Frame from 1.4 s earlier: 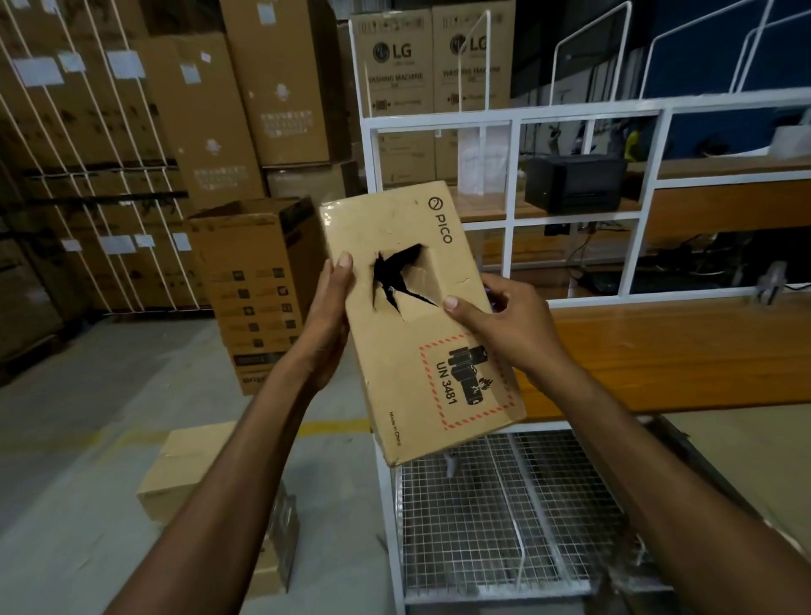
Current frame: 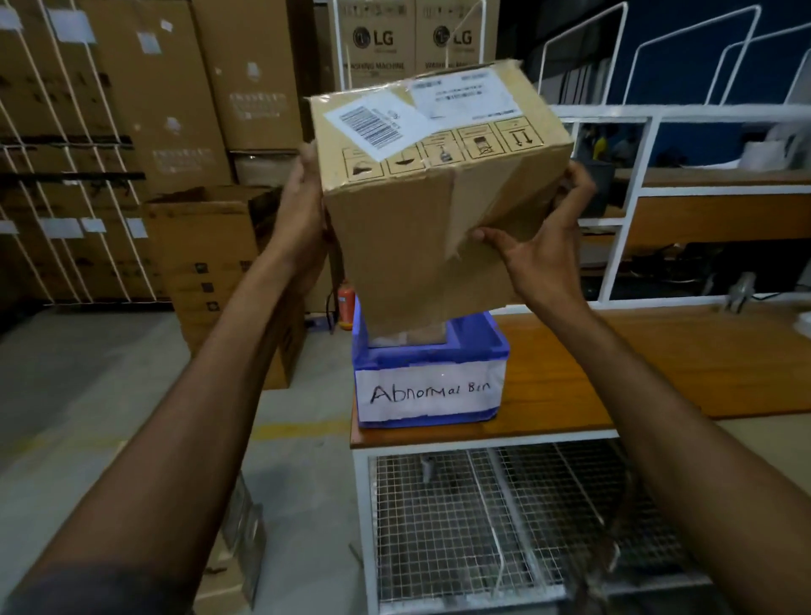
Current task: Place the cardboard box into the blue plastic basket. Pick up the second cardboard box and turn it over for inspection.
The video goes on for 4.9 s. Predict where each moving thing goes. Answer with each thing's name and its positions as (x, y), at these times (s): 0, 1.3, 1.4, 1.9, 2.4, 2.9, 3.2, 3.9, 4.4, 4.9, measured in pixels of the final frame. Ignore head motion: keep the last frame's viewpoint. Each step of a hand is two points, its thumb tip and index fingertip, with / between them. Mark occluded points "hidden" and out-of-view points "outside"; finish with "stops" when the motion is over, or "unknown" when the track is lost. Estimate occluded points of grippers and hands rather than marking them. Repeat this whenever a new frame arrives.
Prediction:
PICO cardboard box with a punctured side: (437, 203) (410, 302) (410, 303) (411, 298) (414, 299) (408, 293) (450, 304) stops
PICO cardboard box with peeled patches: (228, 507) (228, 507) (228, 507) (228, 507) (228, 507) (228, 507) (228, 507) (228, 507) (136, 465) (139, 464)
left hand: (315, 152)/(338, 154) (370, 266)/(375, 263) (367, 264)/(374, 263) (376, 257)/(361, 248) (384, 270)/(364, 255) (347, 283)/(336, 266) (218, 328)/(213, 320) (67, 435)/(68, 446) (142, 481)/(129, 501) (141, 477)/(123, 501)
right hand: (473, 230)/(555, 172) (436, 301)/(455, 276) (436, 301)/(455, 277) (432, 296)/(461, 257) (440, 292)/(455, 254) (423, 277)/(428, 249) (295, 303)/(298, 297) (151, 429)/(156, 416) (155, 454)/(165, 430) (155, 451)/(183, 419)

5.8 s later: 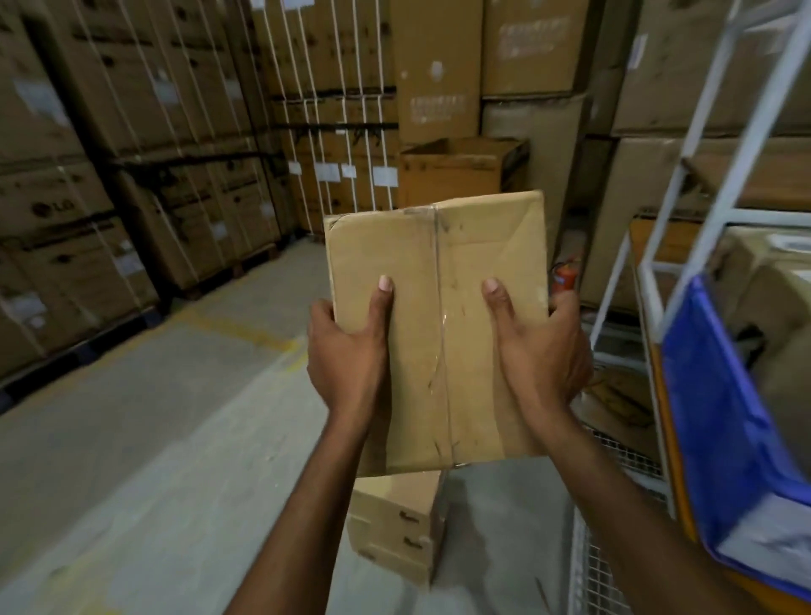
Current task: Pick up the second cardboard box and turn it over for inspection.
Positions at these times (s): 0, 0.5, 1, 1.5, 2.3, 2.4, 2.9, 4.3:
PICO cardboard box with peeled patches: (441, 332) (775, 434) hidden hidden hidden hidden hidden hidden
left hand: (382, 281)/(353, 302) (704, 423)/(550, 324) unknown
right hand: (493, 282)/(535, 303) outside unknown

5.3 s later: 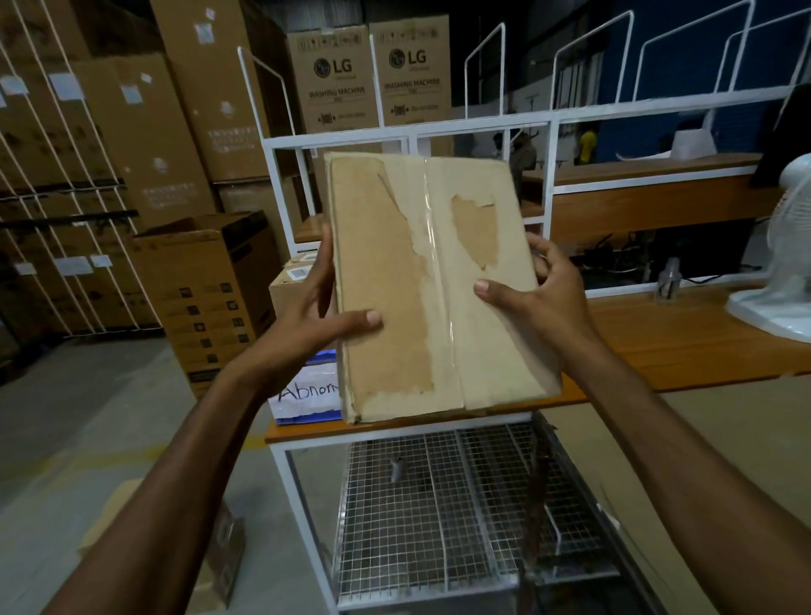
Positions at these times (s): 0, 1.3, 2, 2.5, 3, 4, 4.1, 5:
PICO cardboard box with peeled patches: (437, 287) (439, 296) (435, 302) (451, 313) (466, 323) (472, 331) (468, 332) (448, 316)
left hand: (373, 315)/(334, 227) (361, 268)/(338, 221) (327, 242)/(318, 222) (374, 277)/(382, 310) (439, 313)/(412, 290) (428, 314)/(403, 294) (425, 318)/(405, 300) (397, 271)/(411, 269)
right hand: (475, 292)/(520, 235) (518, 272)/(505, 223) (473, 304)/(511, 245) (511, 278)/(528, 259) (494, 275)/(474, 292) (476, 306)/(513, 256) (476, 312)/(514, 257) (494, 308)/(502, 268)

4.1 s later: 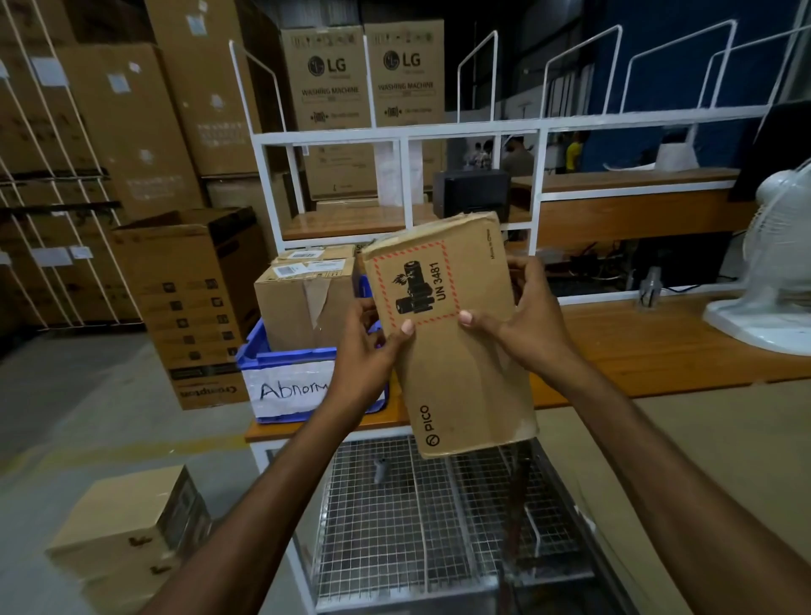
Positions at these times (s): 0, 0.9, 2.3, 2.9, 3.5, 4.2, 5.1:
PICO cardboard box with peeled patches: (451, 334) (432, 316) (451, 306) (420, 282) (451, 265) (443, 286) (430, 302)
left hand: (409, 318)/(390, 301) (381, 271)/(396, 269) (439, 366)/(402, 311) (391, 312)/(386, 301) (429, 330)/(421, 285) (412, 321)/(431, 291) (403, 325)/(421, 309)
right hand: (459, 314)/(498, 260) (475, 310)/(486, 271) (466, 347)/(502, 300) (452, 359)/(483, 303) (480, 277)/(531, 251) (460, 326)/(487, 305) (451, 337)/(465, 309)

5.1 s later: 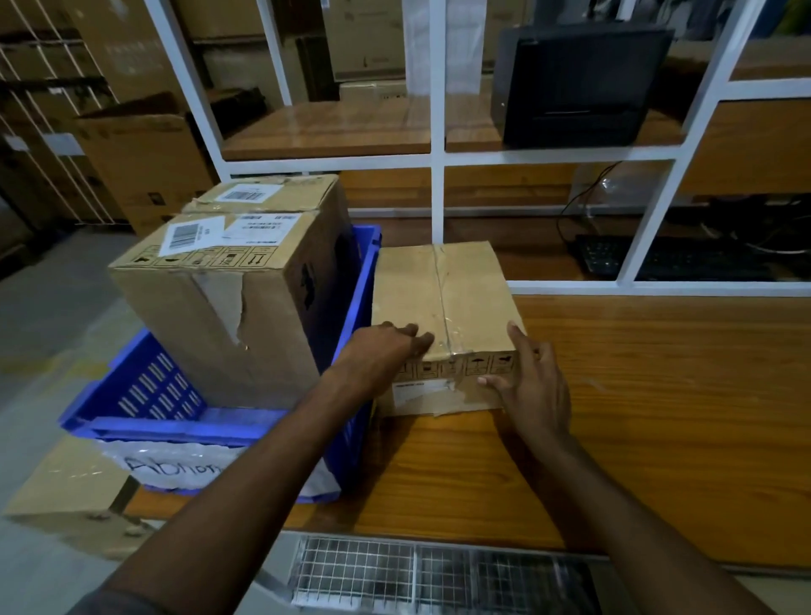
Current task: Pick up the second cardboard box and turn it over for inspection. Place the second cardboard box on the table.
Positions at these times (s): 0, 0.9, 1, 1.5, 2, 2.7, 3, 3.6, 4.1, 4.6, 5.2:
PICO cardboard box with peeled patches: (446, 325) (443, 314) (441, 312) (473, 314) stops
taped PICO cardboard box with two labels: (73, 492) (73, 492) (73, 492) (73, 492) (73, 492) (73, 492) (70, 476) (82, 466) outside outside outside
left hand: (395, 352)/(434, 324) (391, 341)/(419, 310) (387, 335)/(404, 298) outside outside outside (50, 477)/(17, 497) (63, 478)/(33, 491) outside outside unknown
right hand: (482, 380)/(517, 328) (471, 363)/(499, 309) (465, 350)/(493, 302) (31, 418)/(58, 388) outside (2, 430)/(24, 405) (87, 440)/(102, 416) (87, 445)/(118, 420) outside outside outside

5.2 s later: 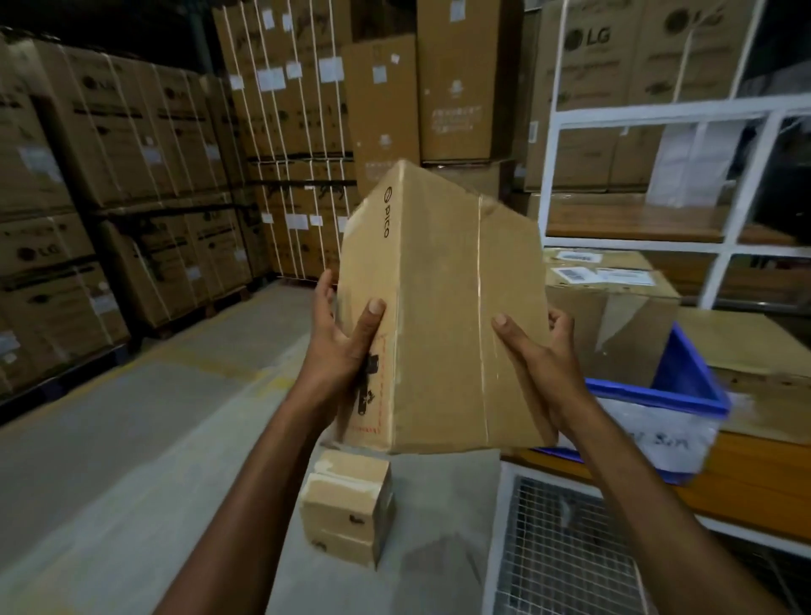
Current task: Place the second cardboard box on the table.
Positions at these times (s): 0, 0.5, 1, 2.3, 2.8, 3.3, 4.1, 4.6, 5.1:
taped PICO cardboard box with two labels: (444, 317) (626, 414) (723, 449) outside outside outside outside outside outside
left hand: (389, 304)/(356, 271) (602, 351)/(536, 332) (694, 320)/(594, 318) outside outside outside outside outside outside
right hand: (502, 317)/(546, 305) (783, 374)/outside outside outside outside outside outside outside outside

